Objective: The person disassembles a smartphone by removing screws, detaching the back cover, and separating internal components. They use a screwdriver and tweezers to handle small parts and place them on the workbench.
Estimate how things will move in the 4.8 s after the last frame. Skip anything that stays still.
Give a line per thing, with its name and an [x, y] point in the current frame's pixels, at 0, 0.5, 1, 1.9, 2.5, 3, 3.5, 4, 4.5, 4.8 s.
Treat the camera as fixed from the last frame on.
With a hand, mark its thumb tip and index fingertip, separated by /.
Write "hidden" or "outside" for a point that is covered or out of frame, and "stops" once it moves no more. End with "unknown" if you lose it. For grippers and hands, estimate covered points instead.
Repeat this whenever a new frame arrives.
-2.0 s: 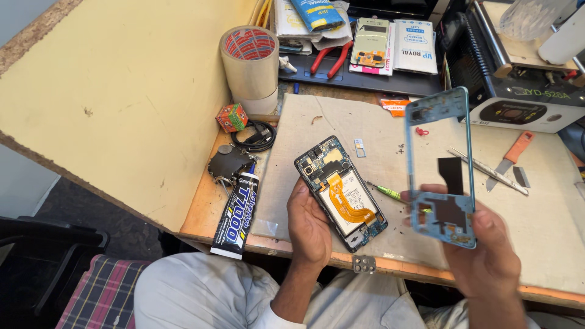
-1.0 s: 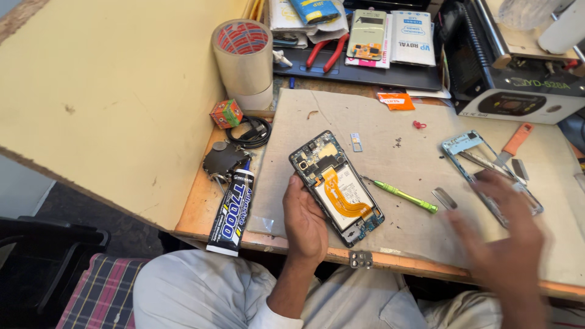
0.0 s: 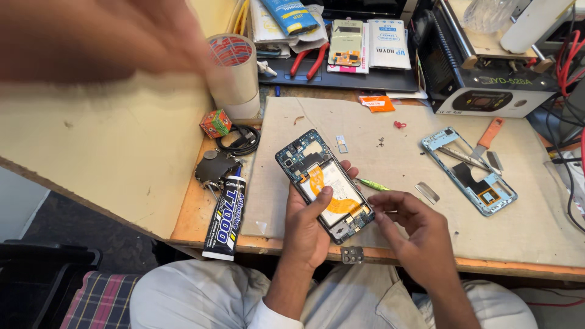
opened smartphone with orange flex cable: [324, 186] [345, 193] [345, 194] [335, 189] [340, 188] [348, 193] [348, 191] [343, 193] stops
small black camera lens cover: [352, 255] [352, 255] [352, 255] [353, 259] [398, 159] stops
left hand: [333, 188]/[325, 160] [336, 193]/[344, 171] [347, 188]/[354, 169] [333, 180]/[338, 161] [341, 180]/[342, 159] [349, 188]/[347, 159] [350, 189]/[348, 159] [347, 186]/[346, 159] [342, 190]/[340, 155] [345, 190]/[346, 153]
right hand: [371, 219]/[371, 196] [384, 242]/[354, 231] [373, 242]/[359, 237] [370, 274]/[357, 259] [389, 218]/[380, 210] [379, 253]/[362, 241] [366, 246]/[364, 244] [374, 240]/[369, 229] [362, 232]/[365, 220] [369, 224]/[371, 206]

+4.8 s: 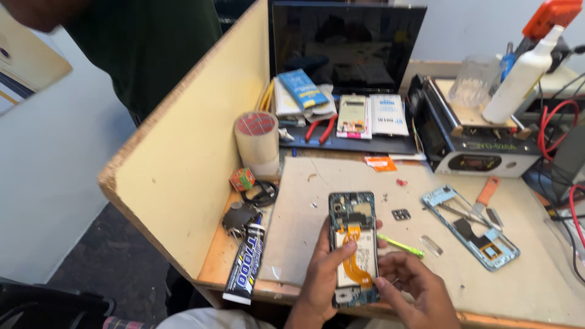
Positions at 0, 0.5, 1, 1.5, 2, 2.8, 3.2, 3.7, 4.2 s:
opened smartphone with orange flex cable: [354, 248] [368, 266] [376, 273] [356, 279] [353, 272] [370, 282] [348, 269] [351, 270] [356, 273]
left hand: [354, 243]/[354, 209] [366, 266]/[367, 226] [377, 277]/[371, 239] [347, 271]/[350, 232] [355, 270]/[350, 223] [374, 291]/[373, 241] [349, 268]/[346, 233] [339, 261]/[347, 248] [345, 257]/[354, 245]
right hand: [381, 281]/[382, 261] [374, 256]/[391, 206] [386, 274]/[387, 236] [414, 299]/[406, 272] outside/[373, 311] outside/[374, 316] [385, 320]/[368, 305] [389, 321]/[386, 302] [384, 296]/[387, 267]

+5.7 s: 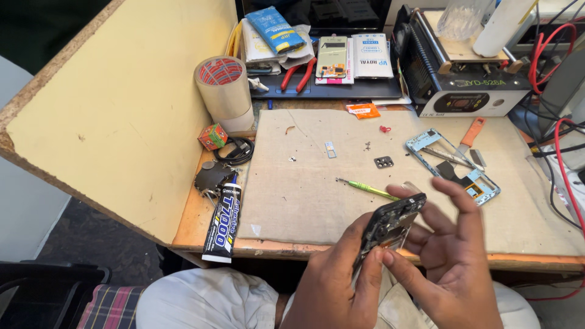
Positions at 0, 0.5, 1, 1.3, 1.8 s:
opened smartphone with orange flex cable: [387, 236] [384, 250] [388, 255] [374, 250] [364, 230]
left hand: [376, 256]/[376, 212] [367, 250]/[365, 203] [367, 254]/[374, 221] [357, 237]/[371, 218] [358, 229]/[350, 189]
right hand: [386, 256]/[419, 189] [388, 253]/[393, 208] [391, 263]/[400, 222] [377, 251]/[398, 206] [375, 236]/[375, 219]

